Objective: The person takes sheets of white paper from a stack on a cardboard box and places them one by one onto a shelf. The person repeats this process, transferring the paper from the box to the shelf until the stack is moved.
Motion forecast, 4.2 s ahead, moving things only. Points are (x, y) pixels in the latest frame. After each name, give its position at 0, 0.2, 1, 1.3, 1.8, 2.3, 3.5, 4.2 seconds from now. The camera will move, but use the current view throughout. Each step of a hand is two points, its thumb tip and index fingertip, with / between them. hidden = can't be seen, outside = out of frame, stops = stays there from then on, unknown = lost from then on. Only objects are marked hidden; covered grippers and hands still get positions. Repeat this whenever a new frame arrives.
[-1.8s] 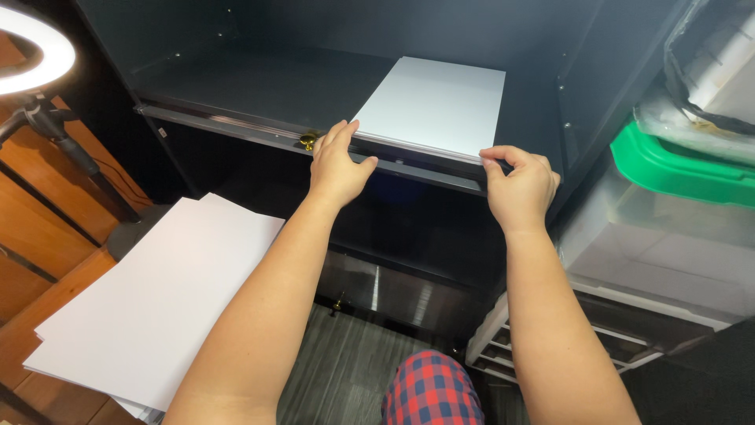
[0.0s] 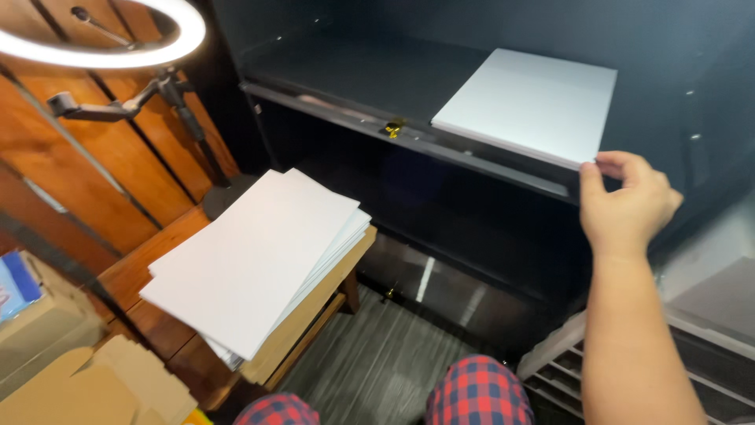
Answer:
right hand: (592, 164)/(597, 161) (590, 162)/(597, 160) (490, 186)/(500, 181) (333, 284)/(331, 282) (291, 324)/(308, 331) (252, 334)/(269, 351) (267, 338)/(289, 319) (307, 321)/(319, 292)

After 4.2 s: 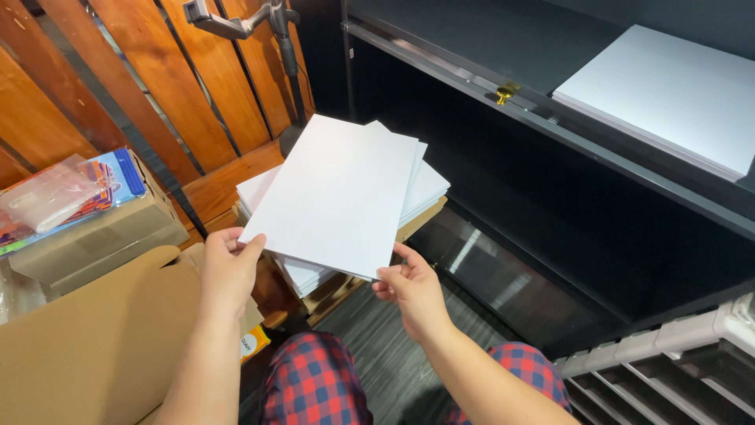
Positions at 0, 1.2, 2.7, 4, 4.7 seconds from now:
white paper sheet: (336, 192) (594, 72) (668, 96) (668, 86) (666, 88)
left hand: (263, 238)/(240, 236) (470, 117)/(456, 107) (553, 107)/(548, 99) (569, 95)/(565, 89) (571, 101)/(563, 94)
right hand: (380, 271)/(392, 247) (659, 190)/(681, 156) (727, 185)/(753, 180) (744, 166)/(751, 161) (747, 167)/(751, 160)

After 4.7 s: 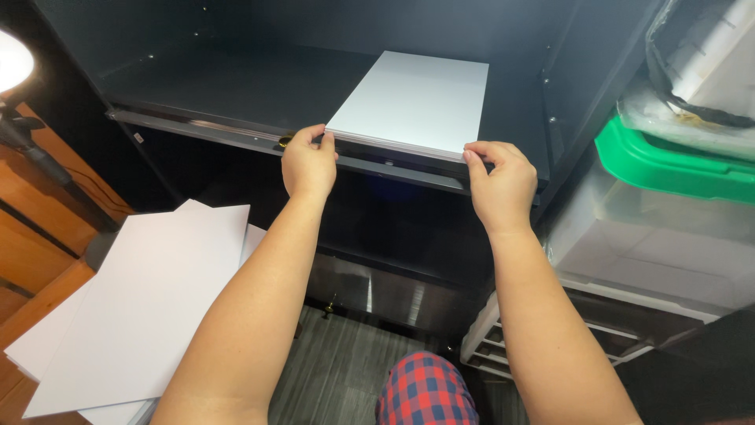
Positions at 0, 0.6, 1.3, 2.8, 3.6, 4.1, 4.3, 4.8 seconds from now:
left hand: (331, 137)/(326, 131) (273, 282)/(276, 275) (50, 414)/(4, 415) (49, 412)/(11, 407) (48, 411)/(9, 407) (50, 409)/(11, 404) (51, 409)/(14, 402) (45, 415)/(40, 411)
right hand: (468, 153)/(468, 147) (469, 177)/(465, 174) (251, 344)/(251, 330) (198, 388)/(227, 331) (199, 386)/(226, 329) (200, 386)/(228, 329) (197, 385)/(225, 328) (218, 357)/(238, 315)

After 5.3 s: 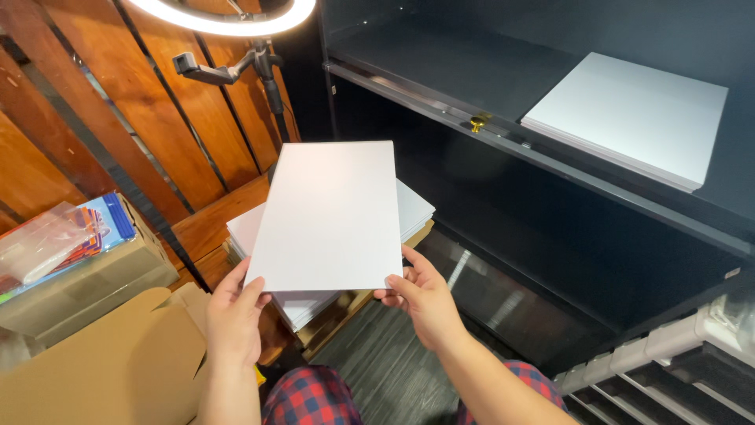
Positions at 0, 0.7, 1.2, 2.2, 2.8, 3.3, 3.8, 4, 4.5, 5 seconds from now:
white paper sheet: (330, 214) (481, 105) (576, 109) (612, 123) (615, 111) stops
left hand: (259, 278)/(251, 257) (415, 162)/(401, 133) (503, 139)/(488, 121) (521, 134)/(523, 130) (544, 128)/(531, 116) (548, 123)/(538, 115) (548, 123)/(538, 117) (547, 124)/(537, 117) (491, 160)/(480, 143) (303, 230)/(294, 219)
right hand: (390, 276)/(393, 244) (578, 174)/(582, 142) (671, 176)/(680, 158) (683, 205)/(704, 189) (702, 188)/(698, 173) (695, 180)/(690, 168) (700, 178)/(693, 167) (700, 181)/(694, 169) (708, 183)/(722, 169) (549, 201)/(545, 192)

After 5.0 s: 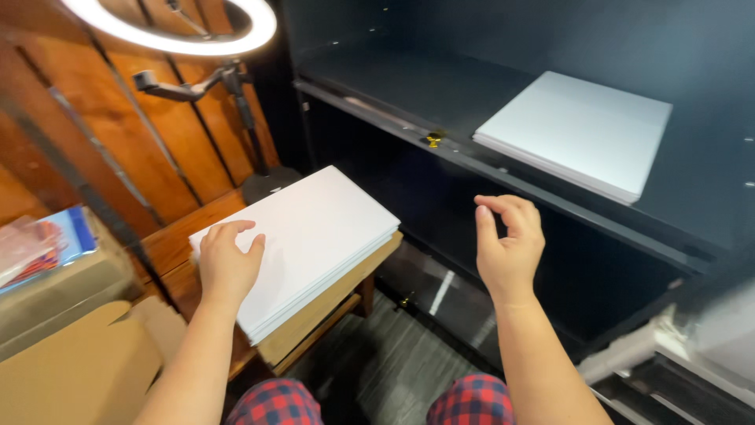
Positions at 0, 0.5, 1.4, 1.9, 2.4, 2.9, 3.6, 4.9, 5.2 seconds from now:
white paper sheet: (301, 242) (301, 242) (301, 242) (301, 242) (301, 242) (291, 238) (292, 239) (283, 236) (282, 235)
left hand: (260, 238)/(251, 227) (246, 267)/(237, 257) (240, 266)/(226, 254) (240, 266)/(226, 254) (241, 267)/(227, 254) (215, 246)/(192, 239) (210, 248)/(193, 241) (223, 301)/(216, 289) (221, 303)/(210, 286)
right hand: (483, 208)/(478, 199) (337, 272)/(338, 254) (336, 288)/(331, 251) (337, 287)/(330, 250) (335, 289)/(331, 250) (330, 287)/(336, 277) (320, 299)/(326, 274) (356, 276)/(360, 258) (352, 289)/(361, 265)

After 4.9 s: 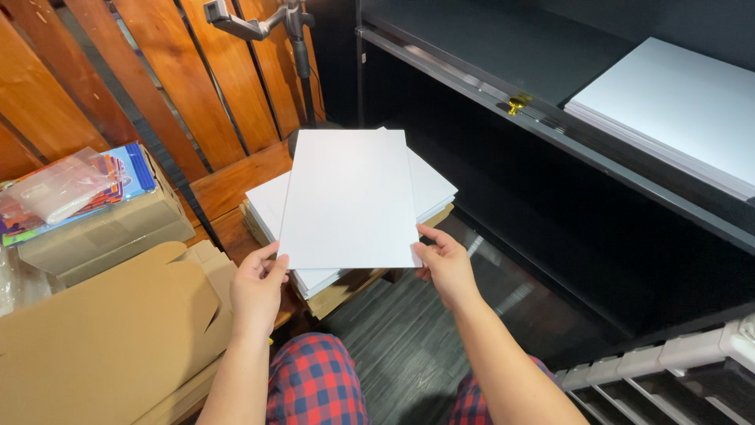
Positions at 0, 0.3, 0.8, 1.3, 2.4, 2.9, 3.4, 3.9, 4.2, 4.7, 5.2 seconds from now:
white paper sheet: (350, 198) (351, 198) (356, 193) (435, 102) (682, 113) (700, 113) (718, 106) (735, 97) (740, 96) (743, 96) (739, 101)
left hand: (284, 258)/(276, 245) (283, 260)/(271, 241) (296, 253)/(278, 226) (377, 177)/(340, 127) (574, 131)/(550, 102) (554, 118)/(538, 110) (564, 124)/(554, 110) (582, 134)/(574, 104) (591, 135)/(581, 102) (593, 136)/(580, 102) (482, 228)/(479, 209)
right hand: (416, 246)/(420, 228) (414, 259)/(421, 236) (423, 239)/(426, 215) (508, 179)/(519, 151) (725, 193)/(746, 178) (736, 212)/outside outside outside outside outside (724, 213)/(734, 214)

